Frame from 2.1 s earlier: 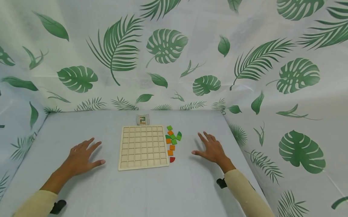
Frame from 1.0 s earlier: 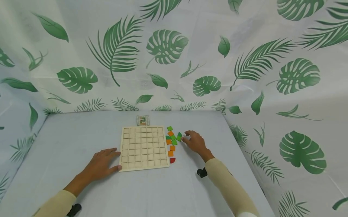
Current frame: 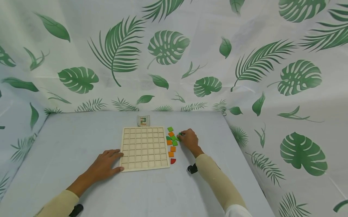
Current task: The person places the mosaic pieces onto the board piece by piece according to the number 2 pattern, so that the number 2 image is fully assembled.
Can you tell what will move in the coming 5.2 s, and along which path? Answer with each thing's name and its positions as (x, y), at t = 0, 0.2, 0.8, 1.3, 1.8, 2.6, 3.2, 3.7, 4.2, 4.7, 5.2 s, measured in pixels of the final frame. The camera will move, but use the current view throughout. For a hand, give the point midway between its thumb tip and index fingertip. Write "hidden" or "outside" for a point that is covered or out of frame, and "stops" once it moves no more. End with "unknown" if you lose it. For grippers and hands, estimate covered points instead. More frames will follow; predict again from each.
dark green quarter-circle tile: (180, 134) (180, 134) (178, 134) (178, 134) (174, 134) (161, 134) (156, 134) (153, 134) (151, 134) stops
right hand: (185, 135) (184, 134) (182, 134) (182, 133) (177, 134) (166, 134) (162, 133) (158, 134) (156, 134) stops

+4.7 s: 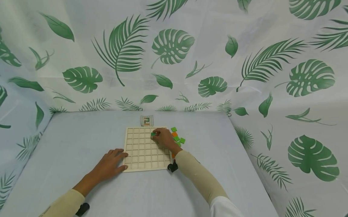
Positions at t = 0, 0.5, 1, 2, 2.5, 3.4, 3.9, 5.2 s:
right hand: (158, 134) (158, 135) (158, 135) (159, 135) (168, 134) (190, 141) (188, 142) (186, 142)

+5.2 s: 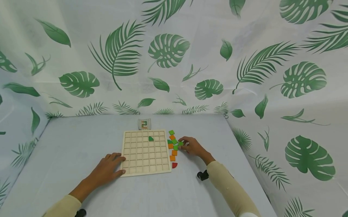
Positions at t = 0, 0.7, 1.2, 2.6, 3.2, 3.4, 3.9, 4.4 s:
light green square tile: (181, 144) (175, 143) (169, 143) (151, 139) (148, 139) stops
right hand: (184, 144) (180, 144) (174, 143) (158, 139) (154, 137) (152, 138) stops

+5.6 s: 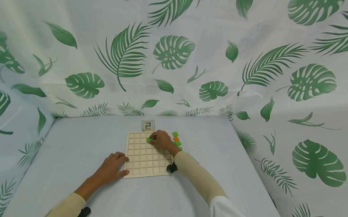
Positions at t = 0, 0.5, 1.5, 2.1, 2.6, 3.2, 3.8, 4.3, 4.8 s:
orange square tile: (176, 139) (176, 139) (176, 139) (176, 139) (176, 138) (176, 139) (177, 138) (172, 138) (166, 139)
right hand: (155, 140) (156, 139) (181, 138) (182, 139) (181, 138) (180, 138) (180, 137) (175, 137) (170, 139)

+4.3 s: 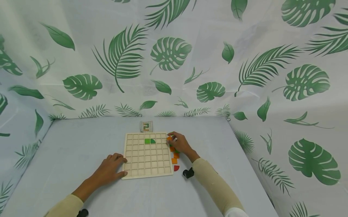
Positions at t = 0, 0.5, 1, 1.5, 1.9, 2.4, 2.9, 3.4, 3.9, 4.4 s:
orange square tile: (170, 139) (164, 140) (159, 141) (154, 140) (150, 140) (147, 140) (145, 140) (143, 140) stops
right hand: (173, 138) (168, 140) (164, 141) (159, 140) (156, 140) (152, 140) (150, 140) stops

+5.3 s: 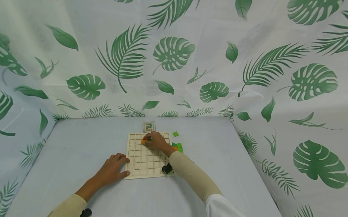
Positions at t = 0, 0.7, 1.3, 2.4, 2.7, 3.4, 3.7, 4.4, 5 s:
light green square tile: (176, 134) (176, 134) (176, 134) (176, 136) (176, 136) (176, 135) (176, 136) (172, 138) (165, 143)
right hand: (149, 141) (166, 133) (181, 134) (182, 136) (182, 137) (182, 136) (182, 136) (177, 138) (171, 142)

